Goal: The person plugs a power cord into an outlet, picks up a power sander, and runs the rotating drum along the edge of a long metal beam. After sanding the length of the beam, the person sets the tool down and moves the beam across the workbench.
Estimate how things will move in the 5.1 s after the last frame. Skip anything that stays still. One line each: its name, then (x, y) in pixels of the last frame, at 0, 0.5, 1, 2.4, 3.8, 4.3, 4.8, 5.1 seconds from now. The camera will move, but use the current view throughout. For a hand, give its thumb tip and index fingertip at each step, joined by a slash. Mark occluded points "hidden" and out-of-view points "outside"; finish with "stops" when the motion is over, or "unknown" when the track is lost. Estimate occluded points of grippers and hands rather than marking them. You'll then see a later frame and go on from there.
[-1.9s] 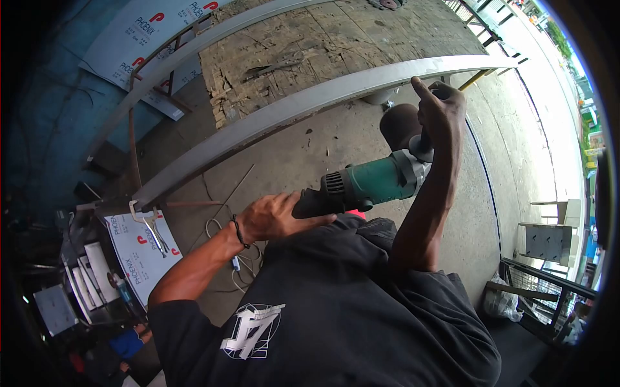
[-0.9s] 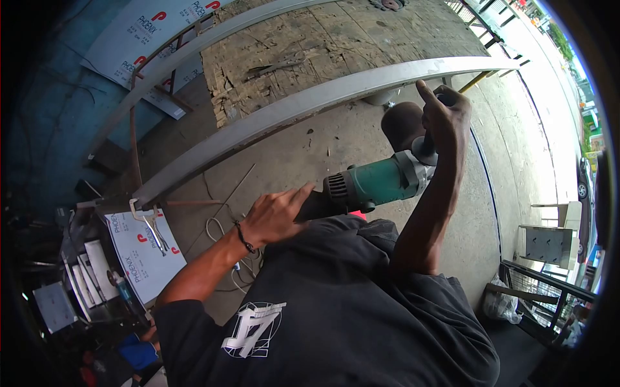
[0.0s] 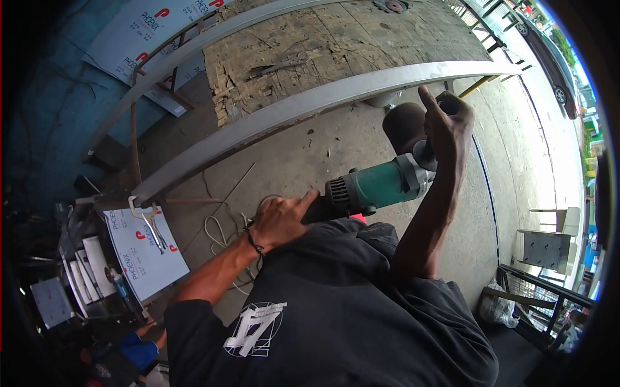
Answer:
green power drum sander: (379, 186) (385, 176) (399, 174) (411, 153) (364, 64) (380, 66) stops
left hand: (316, 222)/(315, 186) (297, 229)/(288, 180) (299, 239)/(291, 189) (354, 195)/(332, 178) (307, 120)/(319, 99) (321, 117)/(336, 99) (329, 124)/(333, 93) (330, 125)/(329, 92)
right hand: (424, 86)/(435, 109) (476, 108)/(476, 134) (505, 128)/(498, 149) (488, 93)/(491, 116) (428, 10)/(434, 26) (436, 14)/(444, 30) stops

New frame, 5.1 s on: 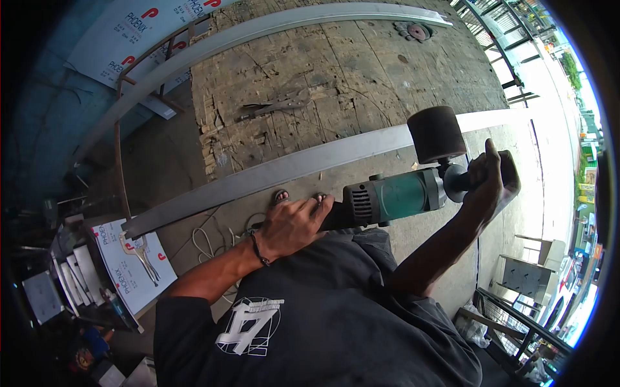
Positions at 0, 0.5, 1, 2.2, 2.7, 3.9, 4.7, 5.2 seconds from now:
green power drum sander: (399, 195) (388, 192) (377, 189) (356, 185) (362, 194) (370, 205) (374, 211) (377, 210)
left hand: (327, 231)/(330, 196) (316, 231)/(320, 200) (309, 228)/(312, 192) (295, 223)/(288, 197) (306, 217)/(297, 212) (311, 219)/(308, 214) (329, 258)/(316, 227) (327, 253)/(327, 221)
right hand: (489, 138)/(487, 167) (478, 134)/(476, 162) (467, 133)/(465, 157) (447, 129)/(447, 151) (448, 138)/(447, 155) (445, 140)/(443, 158) (442, 137)/(439, 154) (440, 133)/(436, 148)

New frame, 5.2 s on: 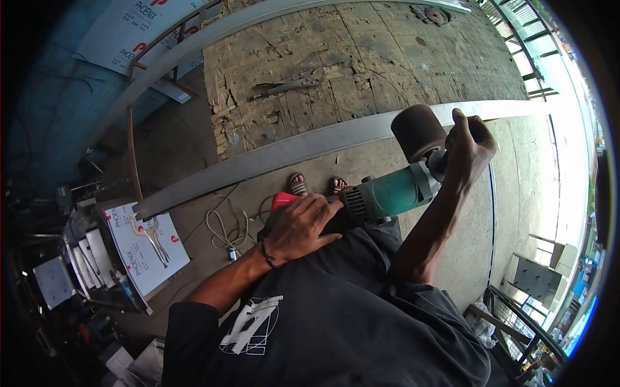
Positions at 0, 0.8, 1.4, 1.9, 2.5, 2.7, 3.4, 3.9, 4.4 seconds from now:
green power drum sander: (392, 192) (395, 191) (399, 188) (401, 184) (407, 184) (409, 184) (412, 187) stops
left hand: (337, 237)/(338, 202) (333, 228)/(339, 203) (334, 227)/(338, 208) (337, 223)/(336, 184) (336, 221)/(341, 185) (336, 221)/(341, 188) (337, 218)/(345, 183) (360, 220)/(348, 165) (375, 213)/(353, 149)
right hand: (460, 112)/(457, 128) (476, 117)/(471, 132) (481, 116)/(476, 133) (486, 118)/(481, 137) (491, 117)/(485, 134) (495, 120)/(487, 135) (498, 126)/(492, 141) (496, 122)/(492, 143) (501, 127)/(495, 145)

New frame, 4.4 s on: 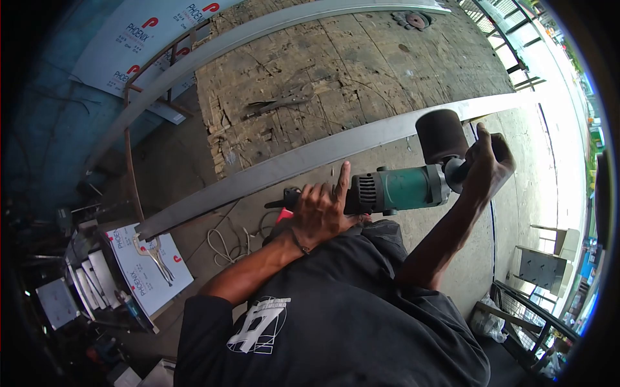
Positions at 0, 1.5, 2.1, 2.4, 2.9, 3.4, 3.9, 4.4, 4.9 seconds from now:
green power drum sander: (403, 189) (427, 206) (496, 236) (505, 232) (548, 188) (556, 169) (556, 158) (557, 155) (548, 156)
left hand: (369, 219)/(343, 160) (338, 233)/(354, 194) (421, 248)/(438, 216) (448, 241)/(459, 214) (510, 116)/(510, 96) (501, 113)/(500, 95) (501, 112)/(501, 93) (500, 111)/(500, 92) (529, 155)/(529, 129)
right hand: (481, 123)/(477, 141) (514, 161)/(511, 200) (544, 215)/(540, 230) (543, 209)/(538, 225) (556, 188)/(555, 199) (558, 162)/(558, 172) (558, 151)/(559, 161) (560, 149)/(560, 158) (556, 146)/(556, 156)

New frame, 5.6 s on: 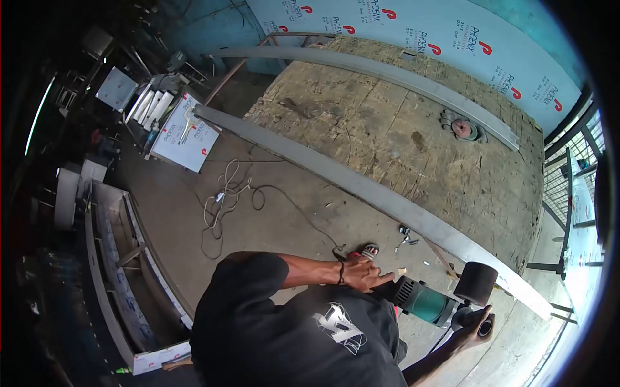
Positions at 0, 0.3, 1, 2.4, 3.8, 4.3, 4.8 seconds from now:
green power drum sander: (426, 303) (435, 294) (502, 323) (528, 313) (532, 295) (553, 287) (535, 289)
left hand: (367, 290)/(389, 272) (377, 282)/(397, 263) (450, 312)/(470, 295) (484, 308)/(502, 293) (497, 251)/(508, 252) (532, 257)/(537, 255) (499, 246)/(509, 252)
right hand: (490, 305)/(477, 317) (494, 299)/(490, 304) (540, 328)/(528, 338) (555, 316)/(547, 325) (556, 308)/(547, 319) (570, 307)/(561, 315) (559, 309)/(550, 321)

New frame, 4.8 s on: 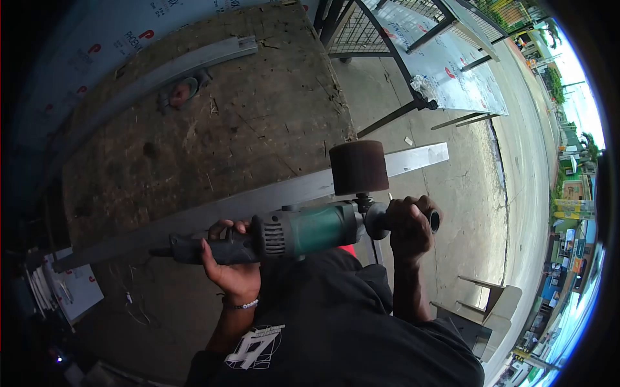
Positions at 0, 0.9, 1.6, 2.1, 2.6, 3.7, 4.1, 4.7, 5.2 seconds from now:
green power drum sander: (315, 228) (362, 216) (402, 206) (375, 222) (447, 188) (407, 216) (352, 238) (450, 189) (375, 227)
left hand: (199, 238)/(228, 221) (266, 244)/(289, 230) (333, 224)/(348, 213) (298, 255)/(312, 240) (407, 205)/(408, 193) (359, 243)/(354, 236) (287, 271)/(281, 264) (419, 200)/(416, 192) (314, 263)/(308, 257)
right hand: (417, 203)/(417, 221) (416, 204)/(416, 211) (445, 203)/(444, 208) (421, 216)/(420, 219) (482, 182)/(480, 186) (450, 201)/(447, 207) (404, 218)/(402, 221) (486, 180)/(482, 186) (422, 209)/(420, 212)

